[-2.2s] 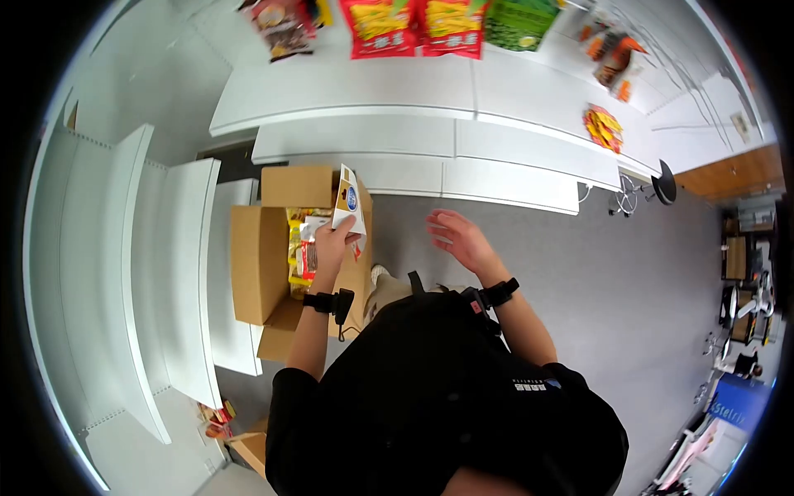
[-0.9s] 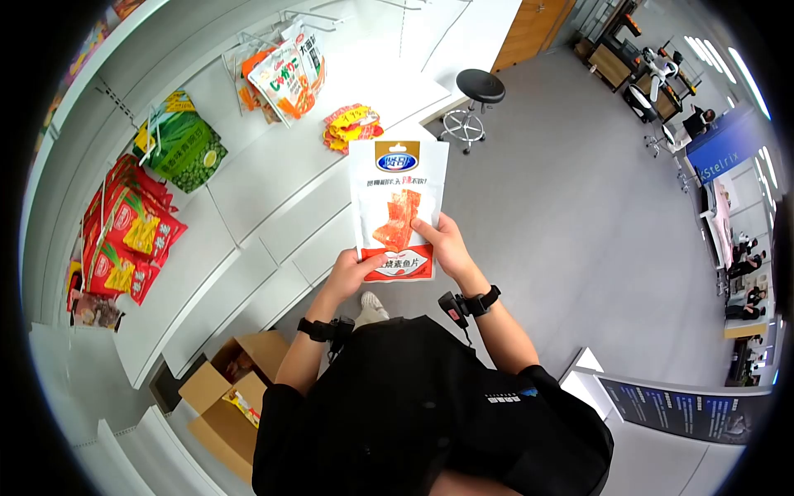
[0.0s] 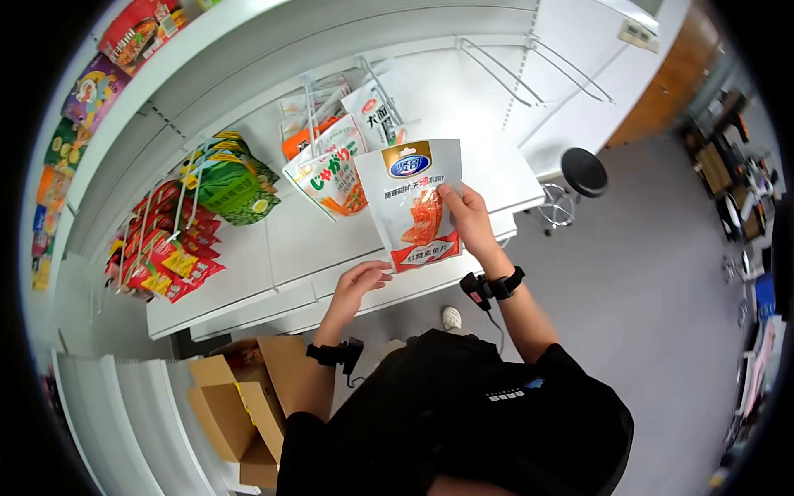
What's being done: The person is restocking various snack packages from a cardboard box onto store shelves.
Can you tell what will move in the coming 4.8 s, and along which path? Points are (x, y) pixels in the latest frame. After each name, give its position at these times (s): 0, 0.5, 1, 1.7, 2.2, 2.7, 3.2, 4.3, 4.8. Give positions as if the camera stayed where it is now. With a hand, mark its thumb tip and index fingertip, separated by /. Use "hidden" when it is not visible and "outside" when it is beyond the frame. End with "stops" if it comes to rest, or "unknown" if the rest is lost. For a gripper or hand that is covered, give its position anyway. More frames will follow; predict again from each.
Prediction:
white snack pouch with blue logo: (416, 206) (407, 174) (388, 136) stops
left hand: (377, 273)/(388, 267) (366, 280)/(374, 273) (377, 295)/(383, 287) (353, 335)/(358, 325) (307, 454)/(311, 445) outside (253, 486)/(254, 479) (253, 414)/(259, 417) (249, 394)/(246, 394)
right hand: (444, 186)/(433, 192) (437, 151)/(423, 153) (411, 114)/(400, 119) (441, 169)/(439, 170) (329, 325)/(331, 325) (256, 410)/(259, 411) (217, 396)/(221, 399) (228, 389)/(229, 392) (249, 388)/(249, 389)

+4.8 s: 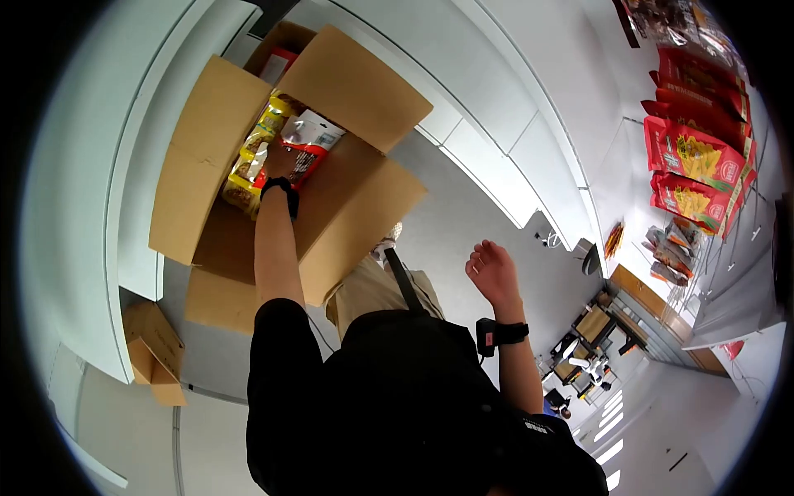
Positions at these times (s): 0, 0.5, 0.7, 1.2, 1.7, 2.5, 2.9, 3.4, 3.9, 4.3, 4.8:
red and white pack of brown snack sticks: (301, 149) (325, 173) (344, 198) (522, 334) (537, 365) (585, 355) (600, 340) (633, 303) (649, 291) (652, 288) (653, 280)
left hand: (296, 147)/(279, 136) (323, 189)/(319, 188) (345, 221)/(341, 215) (521, 339)/(520, 334) (549, 370)/(550, 359) (584, 359)/(583, 355) (601, 341)/(598, 338) (633, 309)/(631, 304) (648, 300)/(648, 295) (651, 297)/(650, 291) (650, 291)/(648, 286)
right hand: (492, 245)/(487, 244) (501, 265)/(495, 264) (507, 286)/(497, 282) (511, 362)/(527, 335) (540, 369)/(540, 365) (583, 368)/(586, 360) (600, 352)/(602, 345) (634, 315)/(635, 308) (651, 301)/(652, 295) (655, 298)/(655, 292) (656, 294)/(657, 288)

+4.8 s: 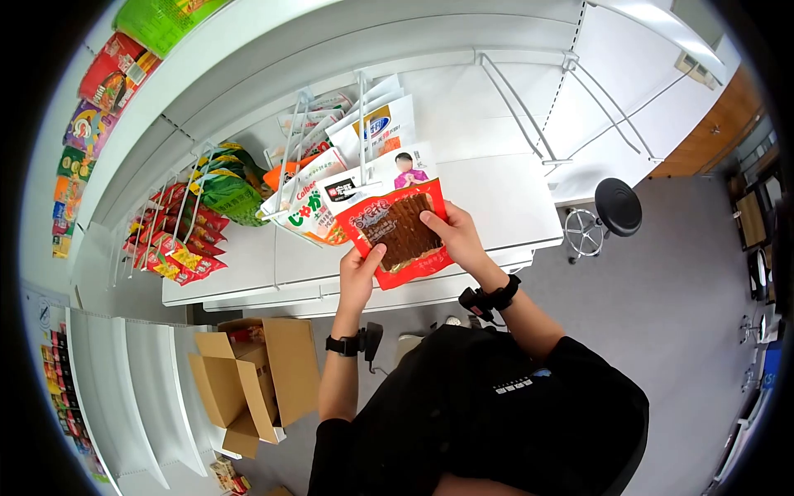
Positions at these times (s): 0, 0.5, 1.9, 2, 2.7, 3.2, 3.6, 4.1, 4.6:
red and white pack of brown snack sticks: (392, 219) (389, 178) (399, 174) stops
white spicy strip pouch with black lettering: (247, 376) (247, 376) (247, 376) (247, 376) (247, 376) (247, 376) (243, 367) (254, 364) (219, 376)
left hand: (381, 247)/(385, 241) (364, 272)/(371, 270) (254, 437)/(259, 434) (251, 437)/(256, 434) (220, 407)/(225, 404) (241, 389)/(245, 390) (242, 375)/(246, 374) (252, 371)/(256, 374) (221, 386)/(225, 386)
right hand: (426, 215)/(418, 209) (418, 173)/(413, 167) (248, 354)/(254, 358) (244, 354)/(248, 359) (208, 351)/(212, 357) (218, 354)/(219, 359) (222, 361)/(223, 365) (222, 362)/(223, 366) (208, 365)/(212, 366)

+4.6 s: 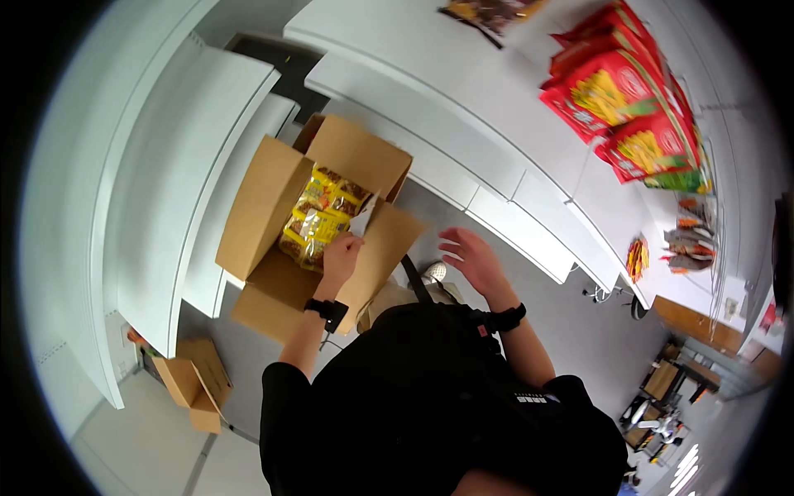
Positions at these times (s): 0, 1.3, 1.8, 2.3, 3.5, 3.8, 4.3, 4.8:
white spicy strip pouch with black lettering: (360, 222) (616, 320) (652, 312) (674, 298) (694, 268) (691, 259) stops
left hand: (359, 243)/(361, 244) (610, 316)/(614, 299) (649, 302)/(646, 300) (667, 298)/(667, 294) (649, 306)/(648, 300) (622, 328)/(622, 321) (529, 389)/(528, 380) (447, 399)/(445, 392)
right hand: (463, 233)/(449, 231) (634, 338)/(630, 331) (666, 323)/(664, 318) (691, 306)/(687, 301) (710, 276)/(707, 268) (699, 278)/(698, 271) (623, 294)/(619, 289) (538, 260)/(532, 258)

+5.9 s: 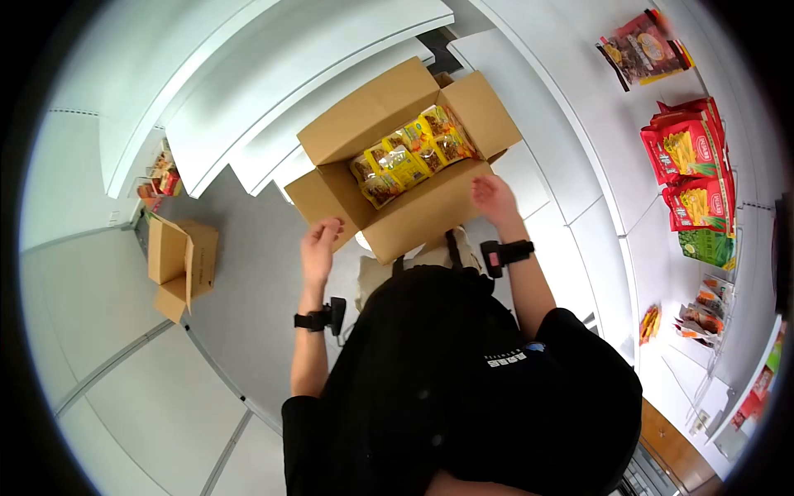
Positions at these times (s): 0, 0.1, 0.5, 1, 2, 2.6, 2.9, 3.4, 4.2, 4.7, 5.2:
yellow snack multipack with red header card: (409, 154) (409, 154) (409, 154) (409, 154) (404, 137) (417, 178) (493, 253) (542, 426) (551, 445) (581, 444) (623, 426)
left hand: (334, 222)/(340, 221) (318, 216)/(326, 216) (307, 206)/(314, 207) (301, 197)/(307, 200) (329, 171)/(333, 167) (369, 188)/(361, 136) (421, 235)/(431, 221) (504, 405)/(512, 395) (563, 451)/(563, 448) (592, 446)/(590, 443) (627, 437)/(627, 434)
right hand: (489, 176)/(483, 176) (460, 173)/(454, 175) (441, 160)/(437, 164) (466, 134)/(458, 134) (453, 128)/(441, 126) (586, 235)/(527, 218) (615, 462)/(594, 453) outside (555, 484)/(558, 480) (576, 482)/(580, 478) outside

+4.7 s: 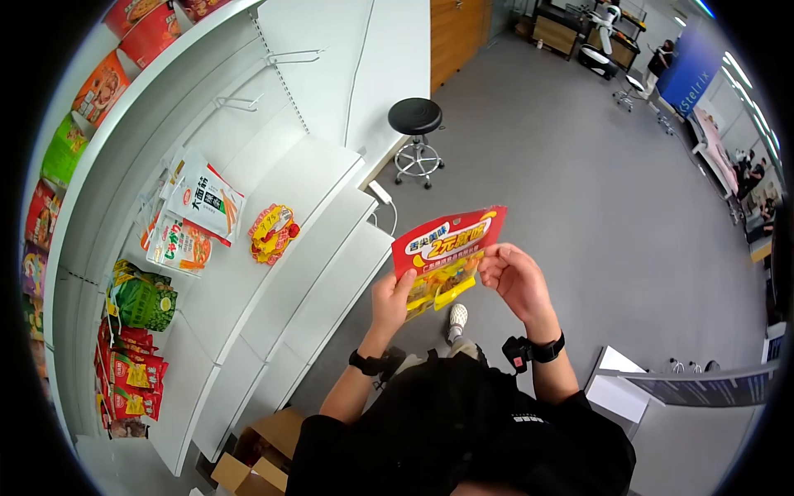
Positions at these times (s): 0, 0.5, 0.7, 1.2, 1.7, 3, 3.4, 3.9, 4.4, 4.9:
yellow snack multipack with red header card: (444, 260) (385, 169) (366, 151) (340, 114) (333, 99) (335, 85) (335, 80) (339, 76) (339, 77) (331, 90)
left hand: (411, 271)/(417, 268) (361, 188)/(365, 188) (345, 164)/(347, 164) (319, 120)/(323, 123) (319, 98)/(322, 104) (316, 98)/(314, 103) (315, 92)/(315, 95) (317, 88)/(317, 91) (316, 88)/(316, 92) (322, 112)/(313, 117)
right hand: (507, 250)/(489, 252) (574, 81)/(555, 73) (514, 38)/(501, 31) outside outside (336, 52)/(333, 55) (338, 49)/(336, 52) (340, 47)/(337, 51) (336, 49)/(334, 53) (335, 57)/(332, 59)

